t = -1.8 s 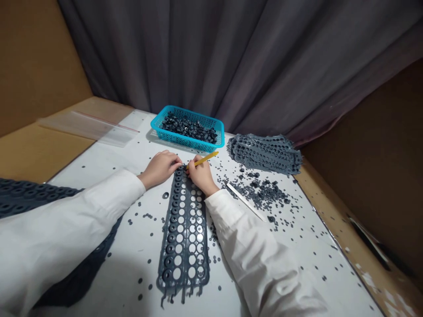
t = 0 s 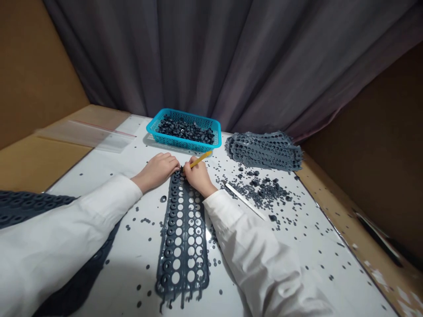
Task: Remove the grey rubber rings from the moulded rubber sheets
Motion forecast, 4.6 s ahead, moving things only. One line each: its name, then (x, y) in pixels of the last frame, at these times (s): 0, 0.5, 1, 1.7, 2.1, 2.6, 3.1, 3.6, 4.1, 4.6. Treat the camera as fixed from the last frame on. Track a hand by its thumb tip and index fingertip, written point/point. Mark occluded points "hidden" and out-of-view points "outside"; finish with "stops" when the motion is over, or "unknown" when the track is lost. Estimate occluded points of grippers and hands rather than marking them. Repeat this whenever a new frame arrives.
bunch of grey rubber rings: hidden (171, 152) (170, 155) hidden hidden hidden hidden hidden (155, 151) hidden
left hand: (179, 168)/(178, 170) (171, 151)/(173, 152) (169, 151)/(174, 158) (171, 159)/(173, 154) (177, 174)/(182, 172) (176, 162)/(176, 165) (178, 175)/(180, 175) (176, 180)/(180, 180) (170, 155)/(170, 156) (175, 164)/(174, 169)

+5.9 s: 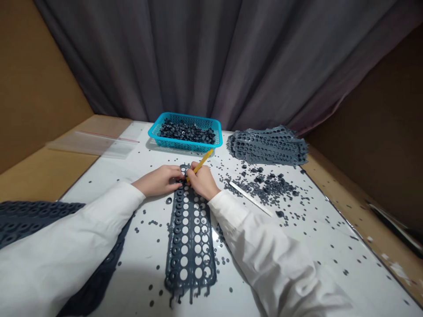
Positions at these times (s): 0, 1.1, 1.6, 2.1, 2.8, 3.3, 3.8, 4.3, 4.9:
yellow craft knife: (202, 162) (201, 164) (199, 165) (197, 164) (198, 165) (194, 166) (195, 165) (194, 168) (202, 162)
bunch of grey rubber rings: hidden (170, 177) (171, 181) hidden hidden hidden hidden (165, 164) (166, 170)
left hand: (182, 184)/(185, 183) (182, 181)/(182, 184) (179, 188)/(182, 187) (182, 185)/(183, 187) (175, 181)/(176, 188) (179, 183)/(181, 187) unknown
right hand: (189, 170)/(190, 176) (188, 174)/(191, 177) (188, 174)/(188, 179) (187, 176)/(186, 180) (187, 178)/(189, 181) (183, 179)/(186, 183) (186, 179)/(185, 183) (186, 180)/(184, 185) (187, 171)/(190, 175)

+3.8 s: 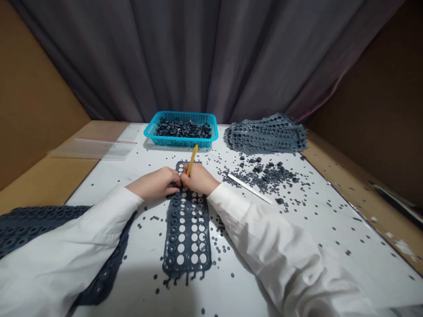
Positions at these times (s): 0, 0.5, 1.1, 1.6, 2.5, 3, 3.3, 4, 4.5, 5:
yellow craft knife: (192, 160) (190, 163) (198, 157) (205, 154) (208, 152) (194, 165) stops
bunch of grey rubber rings: hidden (161, 161) (163, 167) (164, 171) (166, 176) (169, 182) (172, 184) (170, 182) (171, 184) (173, 186)
right hand: (184, 175)/(184, 179) (184, 176)/(182, 180) (184, 167)/(188, 171) (192, 163)/(195, 166) (189, 162)/(193, 163) (182, 180)/(188, 179) stops

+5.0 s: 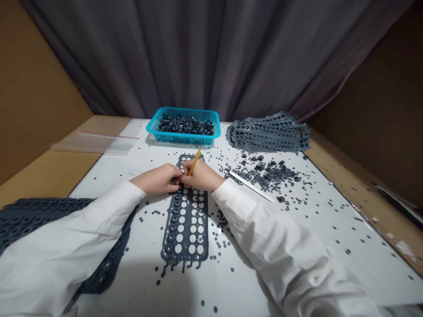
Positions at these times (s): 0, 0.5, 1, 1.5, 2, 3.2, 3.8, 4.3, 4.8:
bunch of grey rubber rings: (174, 181) (165, 161) (167, 168) (170, 174) (173, 183) (167, 166) (169, 138) (174, 115) hidden
left hand: (178, 185)/(177, 187) (178, 166)/(176, 169) (175, 176)/(177, 183) (180, 182)/(177, 186) (177, 194)/(174, 191) (176, 173)/(181, 171) (180, 143)/(183, 143) (179, 117)/(181, 113) (164, 198)/(173, 193)

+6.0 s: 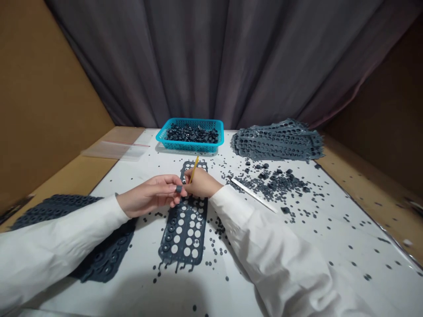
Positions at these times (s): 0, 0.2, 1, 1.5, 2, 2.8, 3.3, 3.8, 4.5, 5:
grey rubber ring: (178, 189) (182, 193) (183, 199) (195, 201) (215, 206) (217, 206) (246, 195) hidden hidden hidden
left hand: (179, 188)/(180, 189) (182, 195)/(184, 192) (185, 196)/(189, 196) (194, 197)/(202, 197) (217, 206)/(221, 201) (221, 200)/(217, 204) (255, 188)/(248, 190) (217, 160)/(214, 167) (182, 198)/(185, 199) (174, 179)/(173, 179)
right hand: (185, 188)/(188, 187) (186, 188)/(188, 187) (187, 187)/(188, 187) (186, 186)/(188, 186) (188, 180)/(187, 185) (189, 182)/(186, 185) (181, 173)/(178, 176) unknown

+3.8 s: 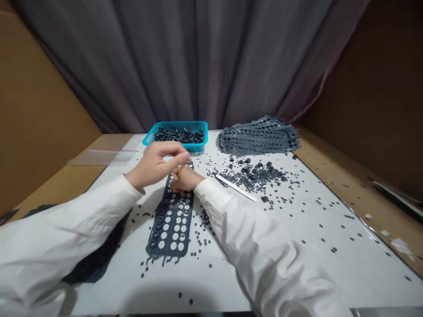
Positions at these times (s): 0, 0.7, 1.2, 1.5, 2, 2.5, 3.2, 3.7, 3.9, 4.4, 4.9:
yellow craft knife: (178, 166) (178, 170) (178, 171) (178, 168) (187, 180) (198, 187) (193, 187) (192, 186) (186, 188) stops
small bunch of grey rubber rings: hidden hidden hidden (163, 188) (143, 218) (144, 241) (155, 189) (156, 199) (157, 202) (145, 183) hidden
left hand: (191, 158)/(190, 164) (168, 197)/(172, 198) (158, 180)/(159, 180) (162, 187)/(167, 187) (157, 223)/(159, 229) (157, 242)/(157, 253) (156, 192)/(161, 189) (163, 203)/(168, 200) (165, 205)/(171, 203) (157, 184)/(160, 184) (161, 190)/(162, 197)

